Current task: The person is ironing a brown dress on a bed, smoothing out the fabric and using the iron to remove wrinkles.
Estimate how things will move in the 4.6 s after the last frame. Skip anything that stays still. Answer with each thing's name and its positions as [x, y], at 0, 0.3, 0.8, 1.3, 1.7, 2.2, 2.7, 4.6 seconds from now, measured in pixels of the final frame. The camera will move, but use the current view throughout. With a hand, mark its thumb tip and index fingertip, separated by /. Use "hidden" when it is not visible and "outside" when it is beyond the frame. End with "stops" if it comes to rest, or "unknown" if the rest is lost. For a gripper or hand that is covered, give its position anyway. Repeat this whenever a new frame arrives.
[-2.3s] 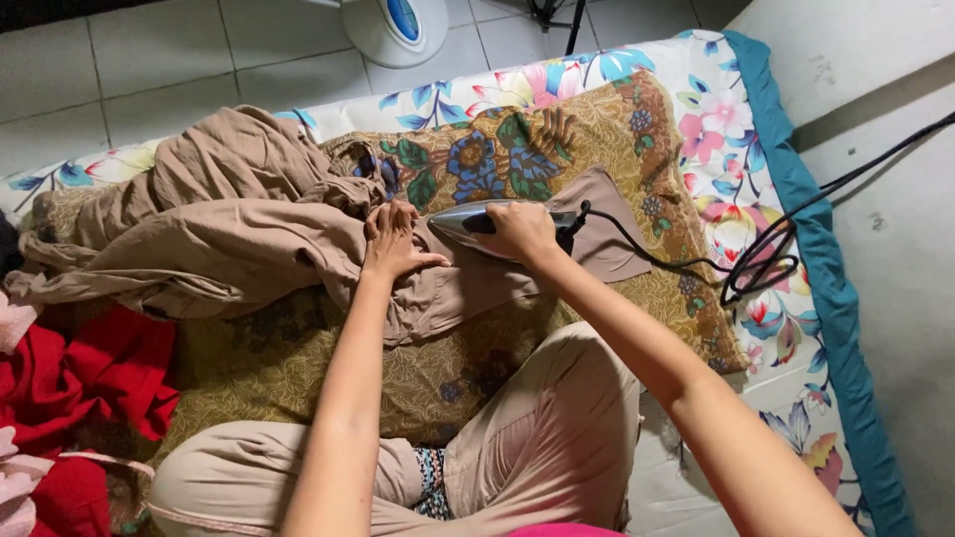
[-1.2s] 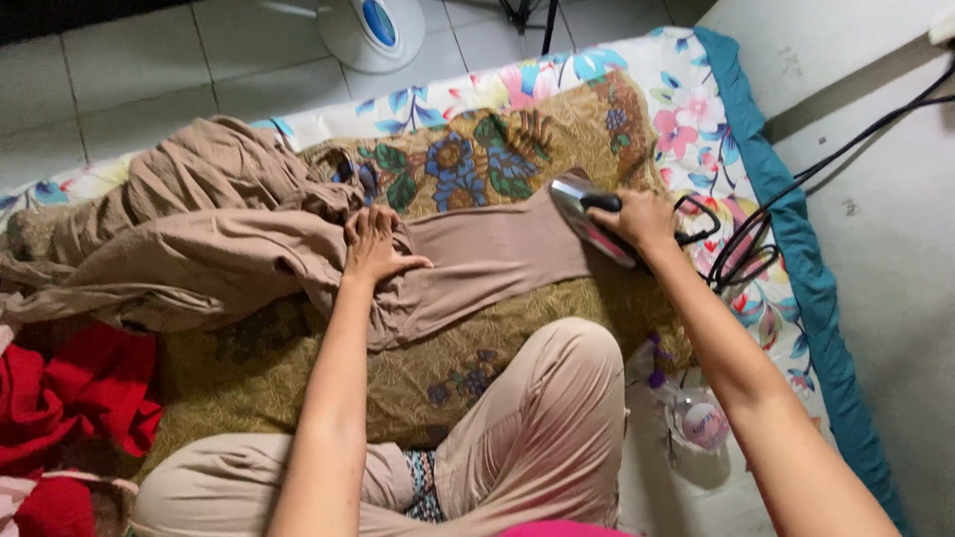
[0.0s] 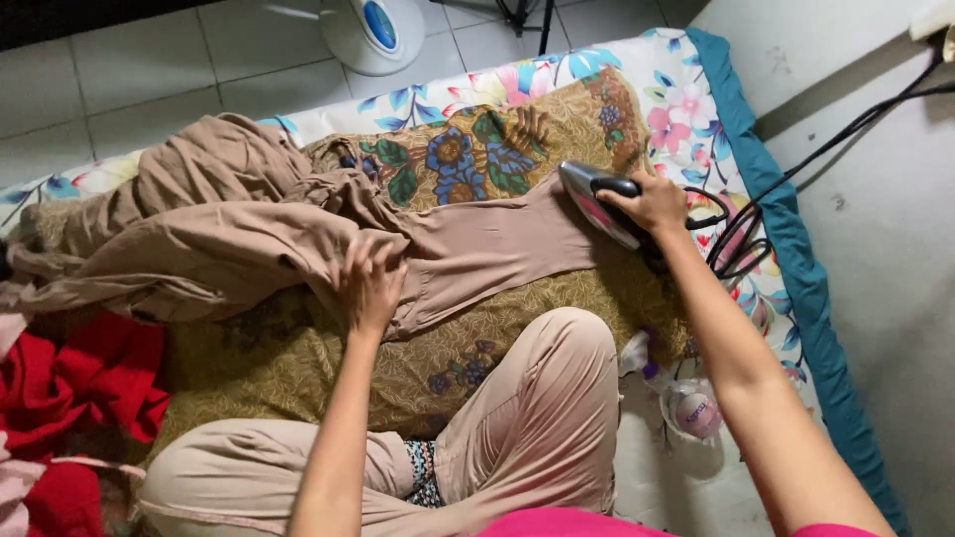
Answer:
black and silver iron: [609, 209] [523, 248] [501, 256] [541, 236] [630, 224] [725, 205] [701, 205] [718, 212]
brown dress: [291, 239] [277, 244] [277, 248] [281, 248] [284, 245] [277, 245] [284, 253] [432, 410]
left hand: [409, 262]/[386, 248] [398, 301]/[371, 302] [392, 310]/[380, 321] [393, 310]/[381, 321] [391, 310]/[380, 320] [391, 312]/[380, 318] [359, 315]/[322, 320] outside
right hand: [597, 197]/[626, 190] [511, 261]/[527, 239] [484, 270]/[501, 247] [524, 229]/[547, 221] [620, 203]/[649, 208] [741, 184]/[756, 202] [688, 225]/[701, 231] [874, 317]/[829, 297]

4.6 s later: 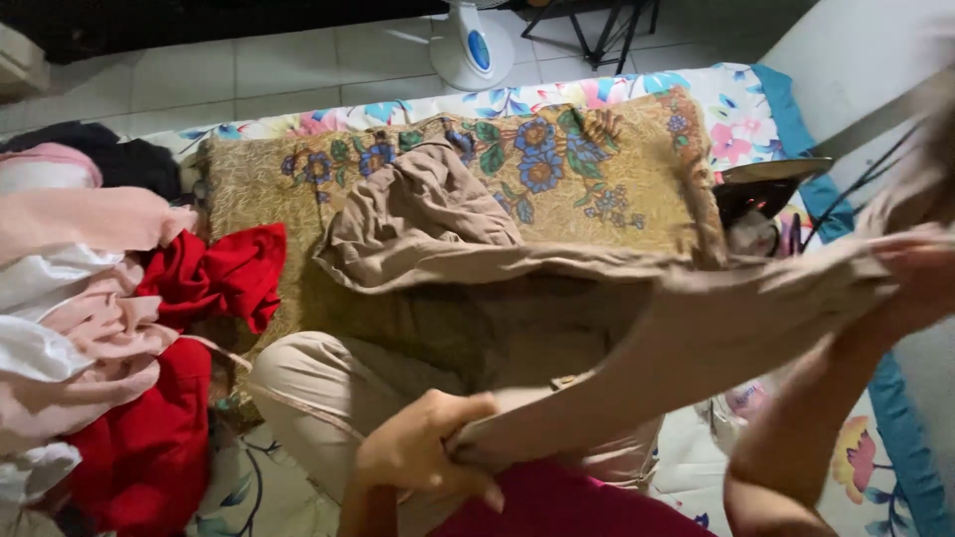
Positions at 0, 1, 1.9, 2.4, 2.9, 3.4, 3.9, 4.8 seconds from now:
brown dress: [515, 276] [510, 277] [325, 258] [425, 200] [465, 68] [406, 203] stops
left hand: [492, 507]/[508, 431] [522, 345]/[536, 306] [420, 274]/[498, 210] [305, 118]/[301, 109] [300, 42]/outside [446, 289]/[429, 282] [471, 295]/[469, 300] [460, 296]/[452, 288]
right hand: [904, 244]/[865, 239] [699, 364]/[711, 373] [510, 387]/[462, 296] [573, 199]/[569, 189] [675, 65]/[673, 54] [620, 204]/[639, 185] [649, 190]/[653, 191] [685, 221]/[688, 213]

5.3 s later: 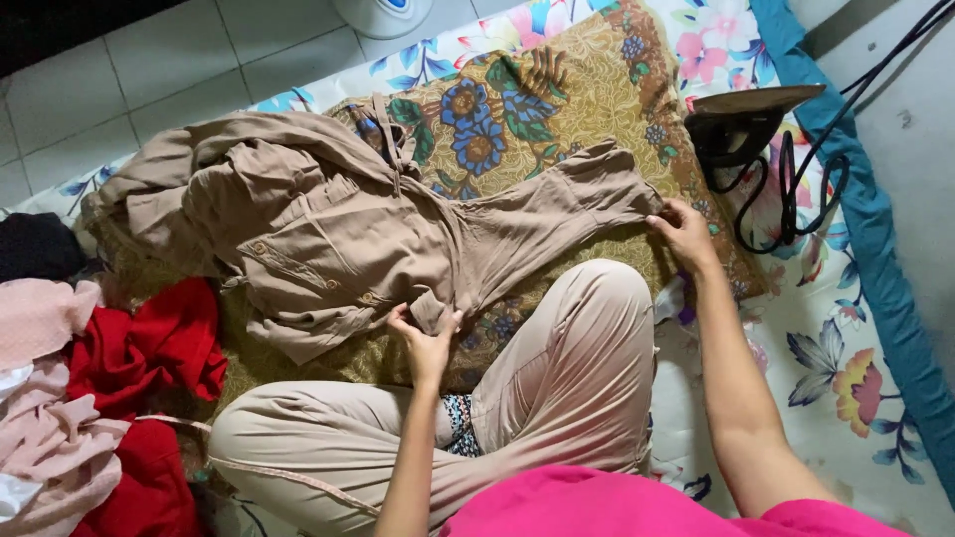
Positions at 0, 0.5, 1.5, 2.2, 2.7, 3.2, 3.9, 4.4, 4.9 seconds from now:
black and silver iron: [739, 122] [739, 122] [739, 122] [739, 122] [739, 122] [739, 122] [739, 129] [596, 163] [546, 204]
brown dress: [328, 228] [321, 228] [322, 217] [313, 220] [314, 224] [313, 228] [311, 223] stops
left hand: [460, 318]/[408, 308] [426, 341]/[403, 317] [479, 232]/[454, 189] [491, 282]/[478, 246] [461, 302]/[466, 287] [461, 297]/[463, 290] [464, 300]/[465, 291] [458, 301]/[462, 295] [454, 301]/[454, 300]
right hand: [651, 215]/[653, 204] [654, 234]/[653, 222] [588, 103]/[592, 105] [543, 174]/[538, 148] [567, 207]/[563, 176] [622, 189]/[620, 188] [719, 151]/[755, 146] [586, 192]/[600, 169] [538, 237]/[552, 208]

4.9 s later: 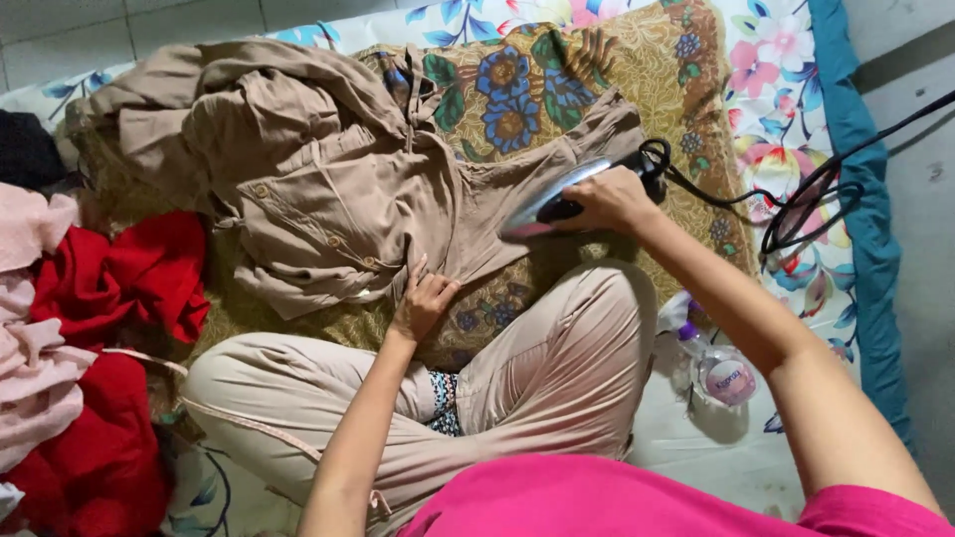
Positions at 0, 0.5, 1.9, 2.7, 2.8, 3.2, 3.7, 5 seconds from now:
black and silver iron: [575, 200] [540, 228] [570, 195] [524, 192] [520, 190] [513, 182] stops
left hand: [457, 283]/[457, 282] [458, 288]/[460, 286] [451, 222]/[437, 190] [435, 216]/[425, 188] [435, 216]/[426, 190] [435, 217]/[424, 189] [435, 217]/[421, 189] [429, 221]/[416, 191]
right hand: [556, 232]/[575, 204] [525, 266]/[544, 236] [561, 221]/[578, 192] [507, 216]/[527, 193] [506, 208]/[528, 185] [497, 188]/[522, 172] stops

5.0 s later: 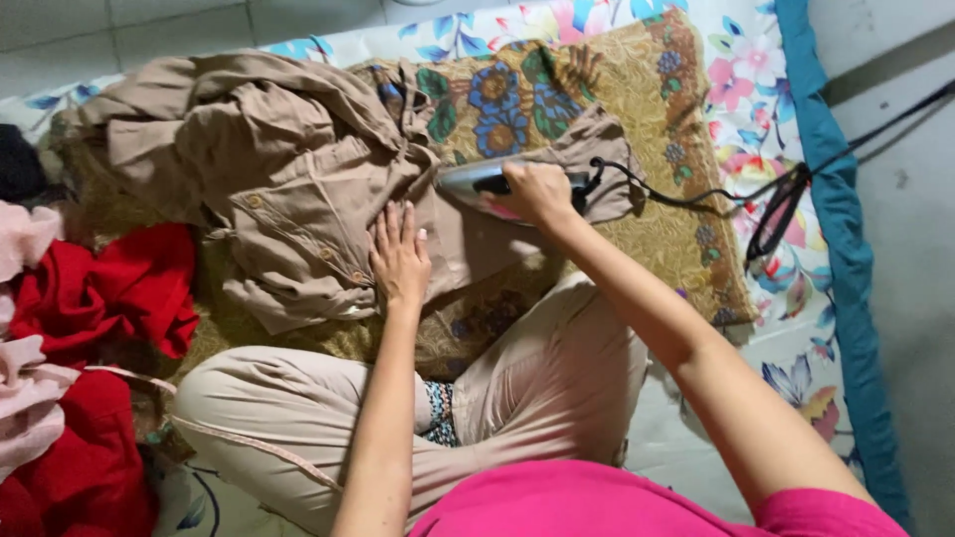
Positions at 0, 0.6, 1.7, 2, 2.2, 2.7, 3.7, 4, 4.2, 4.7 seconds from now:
black and silver iron: [507, 191] [610, 172] [622, 141] [603, 157] [582, 190] [617, 143] [513, 218] [511, 232] [509, 224] [509, 204]
right hand: [488, 200]/[513, 181] [602, 161]/[631, 161] [612, 122]/[648, 126] [593, 168]/[623, 156] [572, 206]/[593, 185] [611, 126]/[646, 126] [512, 255]/[514, 222] [512, 278]/[521, 246] [499, 242]/[519, 218] [493, 231]/[510, 204]

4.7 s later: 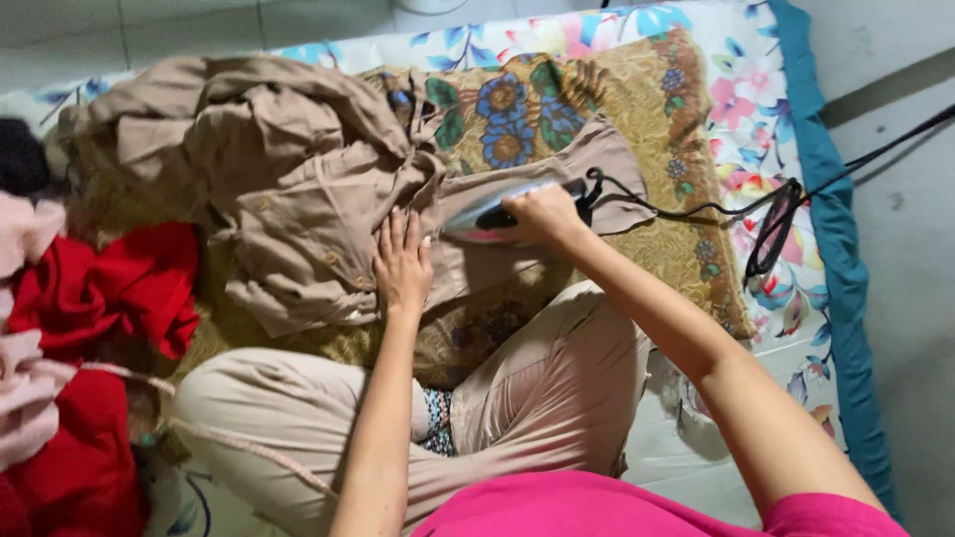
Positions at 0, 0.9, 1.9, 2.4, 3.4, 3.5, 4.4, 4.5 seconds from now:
black and silver iron: [513, 215] [671, 199] [754, 191] [768, 187] stops
brown dress: [310, 189] [316, 189] [316, 196] [315, 200] [252, 454] [277, 480] [343, 300] [340, 293]
left hand: [428, 241]/[415, 213] [427, 242]/[414, 213] [440, 306]/[449, 291] [445, 289]/[446, 277] [289, 356]/[284, 338] [301, 332]/[288, 312] [394, 196]/[395, 186] [397, 184]/[398, 174]
right hand: [496, 241]/[513, 215] [668, 179]/[694, 182] [760, 188]/[770, 200] [728, 219]/[795, 221] outside outside [607, 218]/[613, 211] [626, 189]/[628, 186]

